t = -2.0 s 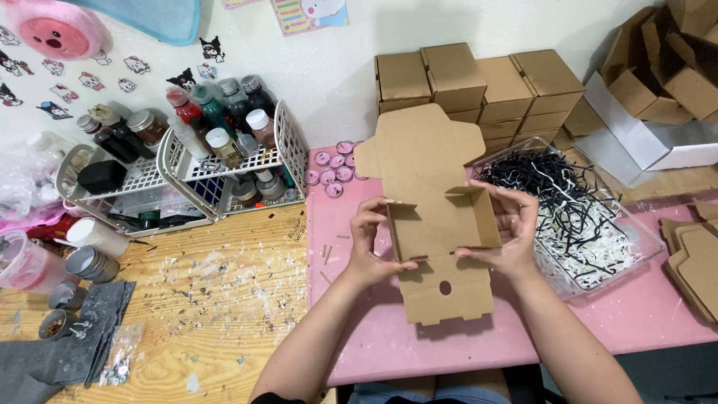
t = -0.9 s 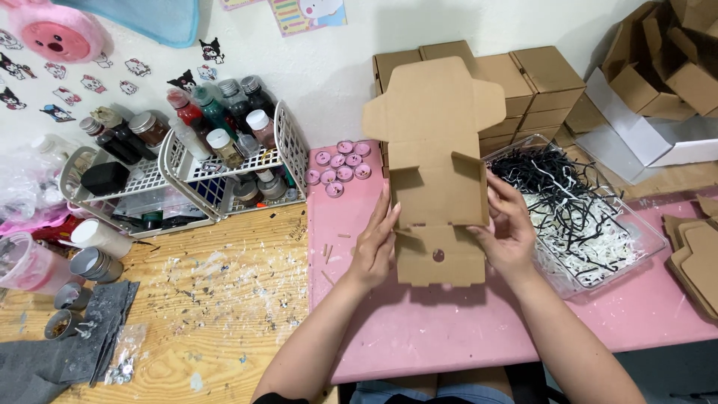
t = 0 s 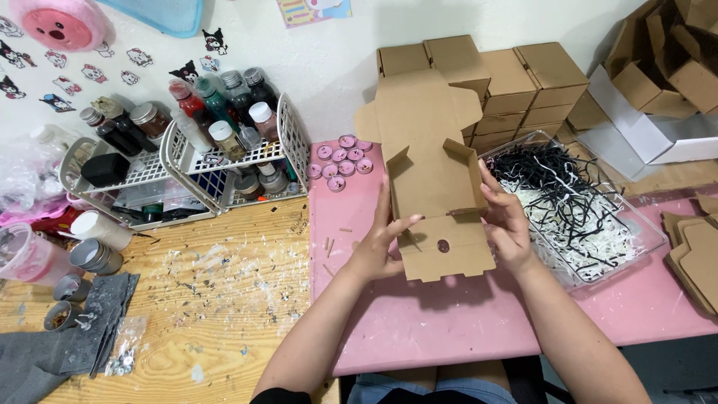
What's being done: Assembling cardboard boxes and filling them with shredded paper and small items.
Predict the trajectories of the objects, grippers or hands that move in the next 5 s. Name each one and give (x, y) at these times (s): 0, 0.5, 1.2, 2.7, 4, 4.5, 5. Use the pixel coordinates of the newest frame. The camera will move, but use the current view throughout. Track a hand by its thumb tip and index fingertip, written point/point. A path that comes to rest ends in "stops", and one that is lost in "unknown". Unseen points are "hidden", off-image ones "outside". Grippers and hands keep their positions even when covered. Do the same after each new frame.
left hand: (425, 258)/(419, 220) (402, 223)/(403, 218) (402, 255)/(414, 229) (401, 245)/(376, 196) (411, 231)/(376, 189) (410, 230)/(383, 193) (410, 232)/(385, 200)
right hand: (485, 226)/(483, 195) (480, 230)/(469, 204) (452, 242)/(471, 218) (462, 249)/(479, 218) (449, 226)/(477, 180) (473, 211)/(470, 188) (455, 216)/(463, 194)

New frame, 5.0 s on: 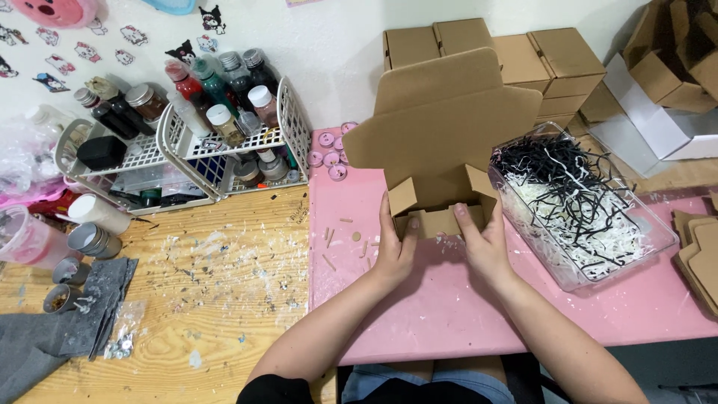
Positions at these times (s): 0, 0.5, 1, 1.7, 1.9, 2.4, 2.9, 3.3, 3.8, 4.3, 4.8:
brown cardboard mailer box: (438, 166) (439, 199) (437, 198) (438, 180) (433, 167) (430, 173) (431, 191) (429, 193) (429, 197) (431, 200) (437, 213)
left hand: (414, 223)/(390, 190) (415, 234)/(384, 200) (413, 223)/(405, 202) (418, 227)/(410, 201) (431, 230)/(391, 187) (410, 220)/(381, 183) (402, 214)/(411, 203) (400, 210)/(376, 179) (399, 217)/(402, 193) (400, 225)/(392, 188) (407, 225)/(395, 189)
right hand: (461, 208)/(470, 186) (458, 214)/(454, 211) (454, 220)/(456, 201) (459, 216)/(459, 201) (458, 217)/(483, 167) (462, 216)/(484, 167) (476, 196)/(458, 196) (468, 199)/(470, 176) (458, 209)/(465, 181) (463, 218)/(457, 187) (457, 204)/(456, 193)

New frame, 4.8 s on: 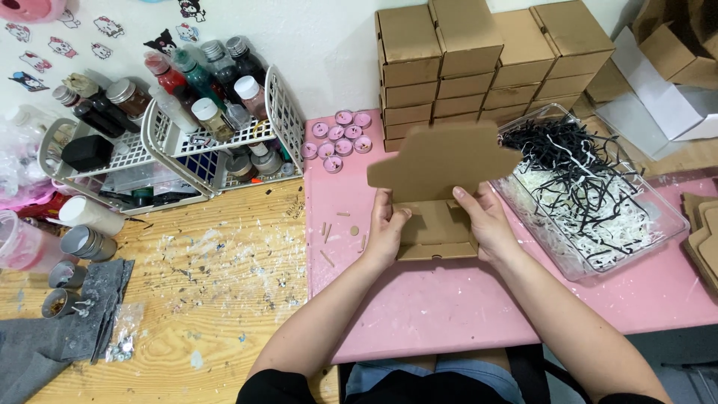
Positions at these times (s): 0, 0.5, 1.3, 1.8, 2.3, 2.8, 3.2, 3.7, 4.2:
brown cardboard mailer box: (436, 200) (444, 200) (434, 184) (438, 180) (439, 182) (437, 183) (437, 181) (427, 173) (452, 183)
left hand: (405, 214)/(391, 177) (432, 275)/(404, 181) (399, 209)/(367, 170) (402, 212)/(385, 171) (396, 215)/(389, 172) (425, 246)/(381, 173) (430, 229)/(400, 162) (423, 224)/(377, 164) (450, 211)/(403, 159)
right hand: (457, 190)/(456, 178) (466, 181)/(448, 189) (481, 182)/(485, 157) (486, 183)/(502, 150) (487, 189)/(478, 170) (474, 206)/(483, 164) (459, 189)/(472, 161) (449, 192)/(492, 143) (596, 149)/(608, 123)

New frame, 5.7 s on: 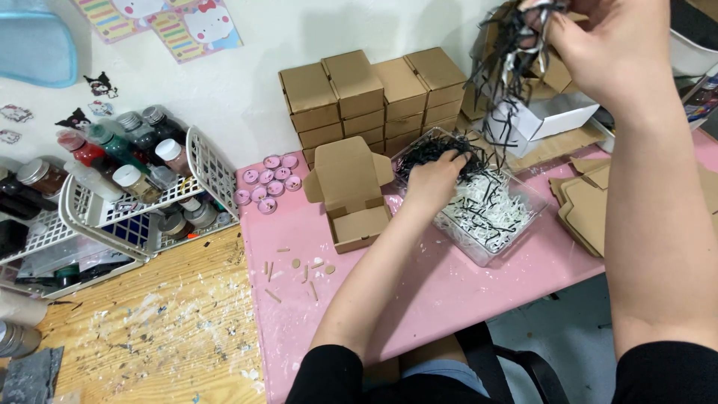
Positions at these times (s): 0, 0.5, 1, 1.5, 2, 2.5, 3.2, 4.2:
clump of black shredded paper: (514, 54) (444, 106) (392, 144) (353, 174) (380, 176) (371, 193) (359, 234) (366, 233)
left hand: (452, 187)/(463, 157) (506, 210)/(486, 185) (455, 244)/(468, 202) (361, 242)/(365, 206) (340, 251)/(312, 187) (362, 213)/(361, 208) (320, 247)/(321, 238) (341, 226)/(350, 218)

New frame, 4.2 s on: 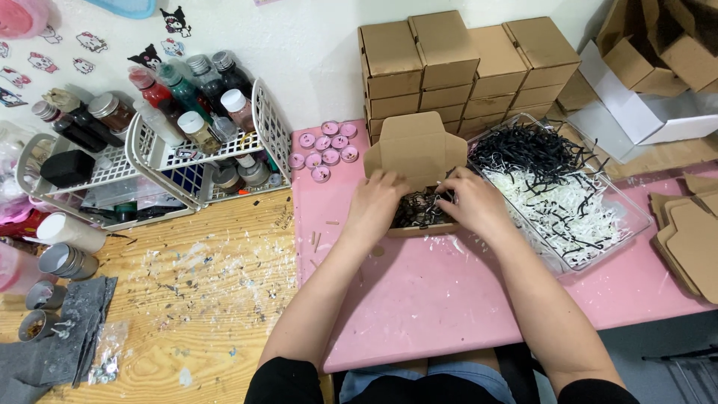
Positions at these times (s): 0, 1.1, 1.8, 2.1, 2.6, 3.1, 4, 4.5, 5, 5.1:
clump of black shredded paper: (422, 209) (431, 218) (429, 227) (437, 219) (434, 222) (418, 222) (432, 217) stops
clear plastic tray of shredded paper: (551, 193) (551, 193) (551, 193) (551, 193) (551, 193) (551, 193) (551, 193) (551, 193) (573, 195) (574, 193)
left hand: (397, 198)/(408, 190) (432, 222)/(422, 204) (423, 213)/(428, 199) (423, 222)/(420, 219) (423, 227)/(422, 219) (403, 214)/(409, 202) (411, 248)/(406, 206) (482, 249)/(475, 225) (549, 237)/(530, 203) (547, 231)/(529, 201)
right hand: (439, 205)/(442, 192) (435, 207)/(440, 201) (440, 216)/(441, 209) (446, 211)/(450, 202) (443, 213)/(447, 203) (442, 226)/(442, 216) (509, 171)/(510, 154) (606, 146)/(613, 148) (619, 129)/(623, 126) (624, 128)/(627, 124)

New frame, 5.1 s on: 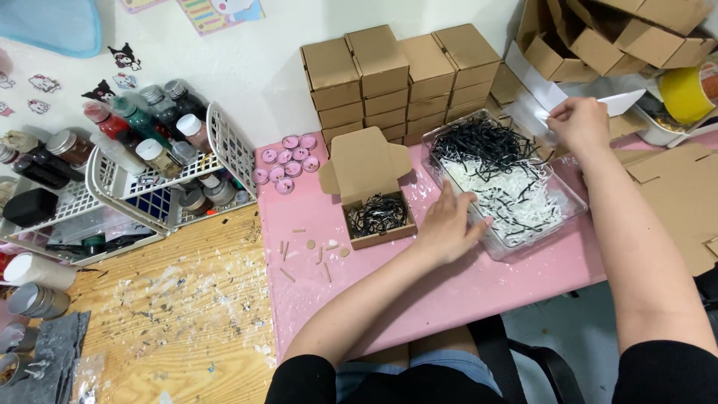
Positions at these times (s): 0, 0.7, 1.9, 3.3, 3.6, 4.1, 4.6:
brown cardboard mailer box: (371, 192) (371, 192) (371, 192) (371, 192) (363, 189) (385, 187) (382, 194)
clear plastic tray of shredded paper: (503, 183) (485, 178) stops
small clear plastic bag: (532, 118) (422, 134) (402, 199) (336, 179) (291, 187) (287, 192) (259, 200)
left hand: (489, 221)/(472, 196) (416, 173)/(421, 159) (392, 209)/(393, 196) (319, 185)/(311, 183) (282, 178)/(271, 177) (276, 180)/(267, 177) (248, 182)/(238, 181)
right hand: (550, 121)/(552, 117) (453, 156)/(451, 149) (410, 193)/(414, 186) (352, 178)/(343, 159) (356, 269)/(335, 228) (355, 232)/(347, 207) (275, 210)/(287, 178)

